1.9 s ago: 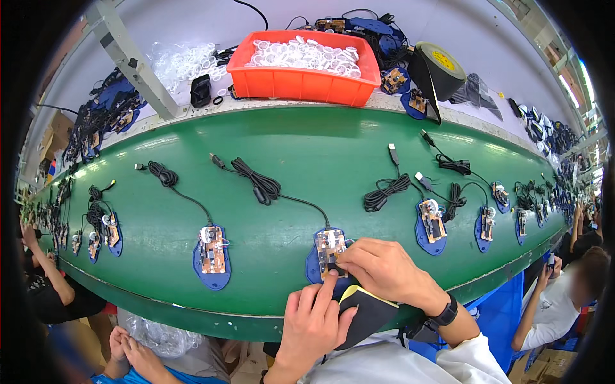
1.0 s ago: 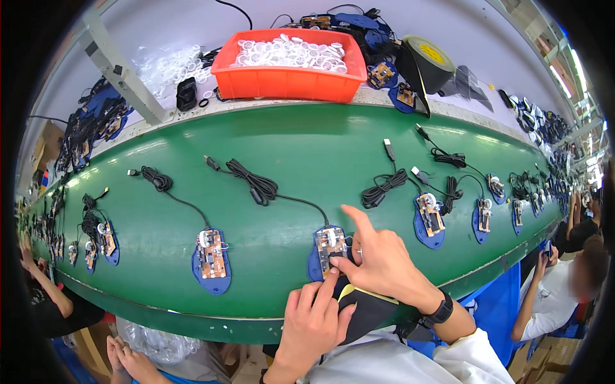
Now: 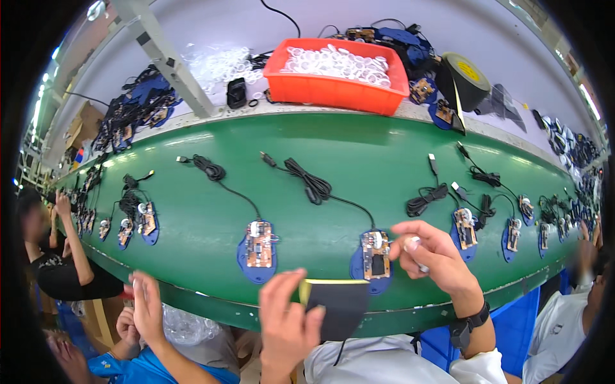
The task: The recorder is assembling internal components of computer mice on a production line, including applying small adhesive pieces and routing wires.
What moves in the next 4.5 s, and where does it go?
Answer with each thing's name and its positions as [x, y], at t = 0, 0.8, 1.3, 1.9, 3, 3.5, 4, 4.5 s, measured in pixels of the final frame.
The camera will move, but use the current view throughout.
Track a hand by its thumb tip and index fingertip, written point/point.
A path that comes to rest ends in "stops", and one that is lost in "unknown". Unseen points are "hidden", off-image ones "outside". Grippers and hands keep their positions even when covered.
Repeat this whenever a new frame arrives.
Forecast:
black adhesive sheet with yellow backing: [336, 307] [337, 328] [337, 314] [369, 312] [304, 313] [313, 311] [310, 309] [295, 313]
white plastic ring: [413, 245] [259, 305] [397, 266] hidden hidden hidden [367, 280] [360, 282]
left hand: [319, 307]/[300, 314] [320, 309]/[315, 301] [321, 315]/[301, 327] [354, 333]/[342, 316] [298, 318]/[292, 304] [313, 317]/[303, 302] [304, 315]/[298, 301] [284, 315]/[282, 303]
right hand: [404, 241]/[389, 232] [254, 321]/[189, 279] [374, 291]/[350, 260] [387, 317]/[387, 298] [335, 308]/[331, 291] [344, 296]/[342, 284] [337, 289]/[332, 266] [329, 300]/[323, 289]

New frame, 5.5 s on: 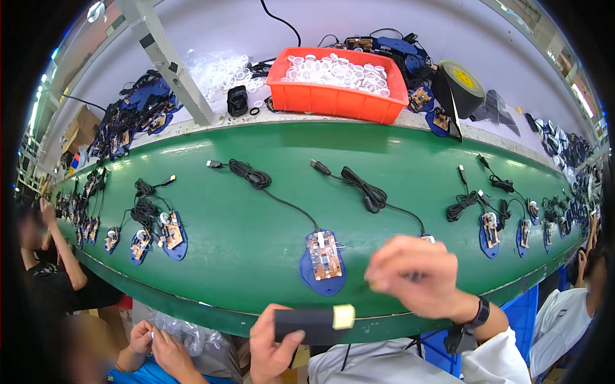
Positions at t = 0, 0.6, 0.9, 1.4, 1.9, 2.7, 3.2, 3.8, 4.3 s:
black adhesive sheet with yellow backing: [313, 324] [353, 313] [354, 312] [353, 313] [364, 319] [368, 321] [367, 319] [374, 316] [368, 324]
small black adhesive piece: hidden [326, 243] [336, 245] [341, 239] [334, 245] [318, 251] [315, 253] [325, 256] [325, 257]
white plastic ring: [415, 276] [395, 282] [386, 284] [375, 287] [379, 257] hidden hidden hidden [376, 267]
left hand: [303, 330]/[299, 316] [346, 313]/[325, 310] [347, 313]/[328, 309] [344, 313]/[326, 308] [356, 321]/[333, 314] [361, 322]/[332, 319] [361, 321]/[332, 319] [364, 324]/[339, 317] [360, 326]/[331, 323]
right hand: [364, 291]/[361, 283] [358, 276]/[339, 242] [359, 285]/[343, 255] [358, 285]/[346, 257] [353, 266]/[346, 255] [349, 271]/[341, 264] [350, 275]/[342, 266] [358, 266]/[352, 256] [351, 271]/[364, 273]

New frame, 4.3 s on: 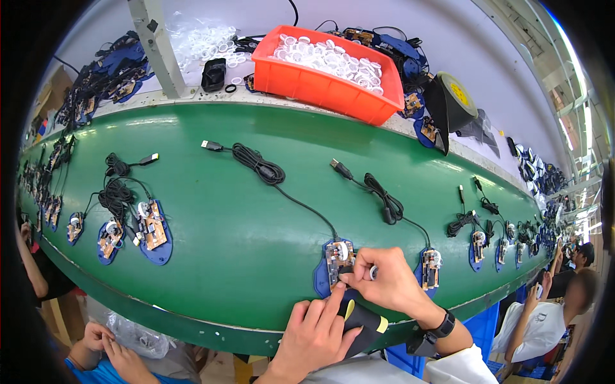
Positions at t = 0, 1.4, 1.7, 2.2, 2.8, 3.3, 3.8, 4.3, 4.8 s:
black adhesive sheet with yellow backing: [363, 326] [224, 310] [232, 291] [311, 328] [293, 314] [299, 323] [290, 340] [364, 334] [330, 343]
blue wired mouse base with circuit board: [336, 266] [390, 261] [415, 266] stops
blue wired mouse base with circuit board: [154, 231] [154, 231] [165, 229] [246, 271] [247, 247] [236, 279] [251, 272] stops
small black adhesive piece: [345, 272] hidden [419, 274] stops
white plastic ring: [373, 273] hidden [412, 315] [413, 280] hidden hidden hidden hidden hidden
left hand: [355, 328]/[327, 327] [201, 281]/[190, 268] [212, 255]/[202, 262] [307, 314]/[289, 313] [293, 285]/[274, 284] [295, 306]/[273, 304] [282, 340]/[266, 337] [362, 364]/[346, 351] [320, 339]/[305, 335]
right hand: [347, 276]/[361, 278] [387, 260]/[386, 238] [380, 331]/[373, 309] [377, 299]/[373, 283] [341, 59]/[357, 29] [164, 231]/[148, 226] [236, 291]/[202, 254] [391, 326]/[393, 315] [357, 342]/[364, 344]

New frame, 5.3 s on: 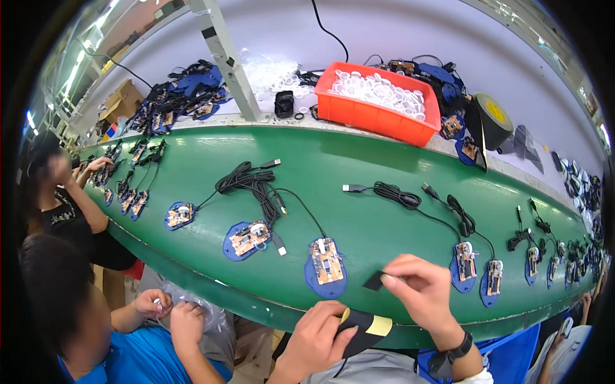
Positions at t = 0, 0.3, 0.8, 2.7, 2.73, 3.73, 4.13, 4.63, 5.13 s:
black adhesive sheet with yellow backing: [363, 330] [360, 326] [360, 323] [347, 321] [346, 323] [329, 311] [324, 308] [315, 323] [303, 315]
blue wired mouse base with circuit board: [247, 239] [247, 239] [247, 239] [247, 239] [247, 239] [296, 258] [309, 248] stops
small black adhesive piece: [375, 280] [335, 267] [324, 266] [372, 255] stops
left hand: [352, 328]/[339, 320] [353, 323]/[331, 316] [355, 320]/[330, 317] [339, 319]/[316, 315] [338, 321]/[316, 316] [316, 308]/[308, 296] [315, 298]/[307, 288] [302, 317]/[300, 315] [282, 307]/[284, 306]
right hand: [382, 285]/[383, 275] [347, 267]/[344, 260] [340, 273]/[335, 265] [343, 280]/[336, 237] [341, 279]/[334, 236] [395, 109]/[389, 103] [381, 103]/[379, 92] [325, 320]/[323, 304] [337, 296]/[340, 289]

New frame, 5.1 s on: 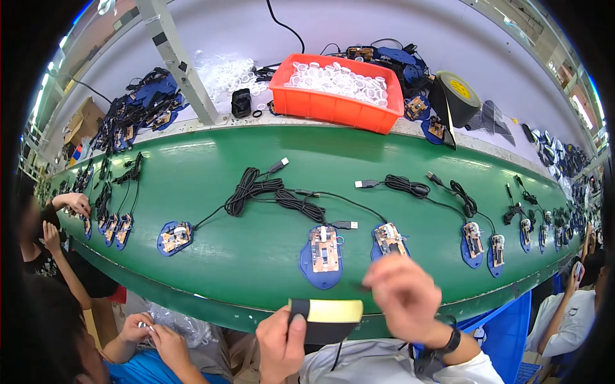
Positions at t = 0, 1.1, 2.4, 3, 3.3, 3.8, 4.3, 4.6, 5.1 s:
black adhesive sheet with yellow backing: [325, 320] [356, 312] [358, 310] [363, 310] [366, 309] [334, 336] [352, 334] [354, 328] [344, 319]
small black adhesive piece: [365, 286] [335, 258] [335, 254] [345, 257] stops
left hand: [304, 317]/[301, 314] [346, 306]/[329, 303] [349, 302]/[334, 302] [350, 299]/[334, 298] [357, 302]/[341, 298] [323, 337]/[309, 330] [339, 333]/[317, 334] [343, 324]/[333, 318] [332, 315]/[323, 306]
right hand: [361, 294]/[364, 288] [341, 261]/[341, 255] [347, 257]/[358, 219] [355, 260]/[358, 215] outside/[405, 357] outside outside outside outside

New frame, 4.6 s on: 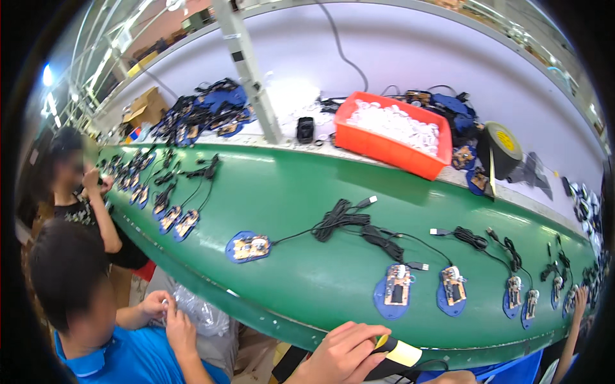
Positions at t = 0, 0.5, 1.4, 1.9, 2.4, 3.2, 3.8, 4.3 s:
black adhesive sheet with yellow backing: [392, 357] [385, 348] [293, 300] [309, 311] [339, 328] [369, 333] [344, 334] [344, 331]
blue wired mouse base with circuit board: [249, 247] [249, 247] [249, 250] [292, 266] [335, 274] [353, 279] stops
left hand: [384, 352]/[376, 345] [376, 343]/[370, 333] [281, 259]/[274, 254] [303, 285]/[297, 275] [345, 292]/[341, 281] [366, 334]/[361, 323] [338, 327]/[326, 330] [336, 328]/[316, 334]
right hand: outside outside outside [379, 357]/[369, 346] [378, 291]/[376, 274] [375, 325]/[372, 313] [352, 317]/[353, 304] [356, 310]/[356, 301]

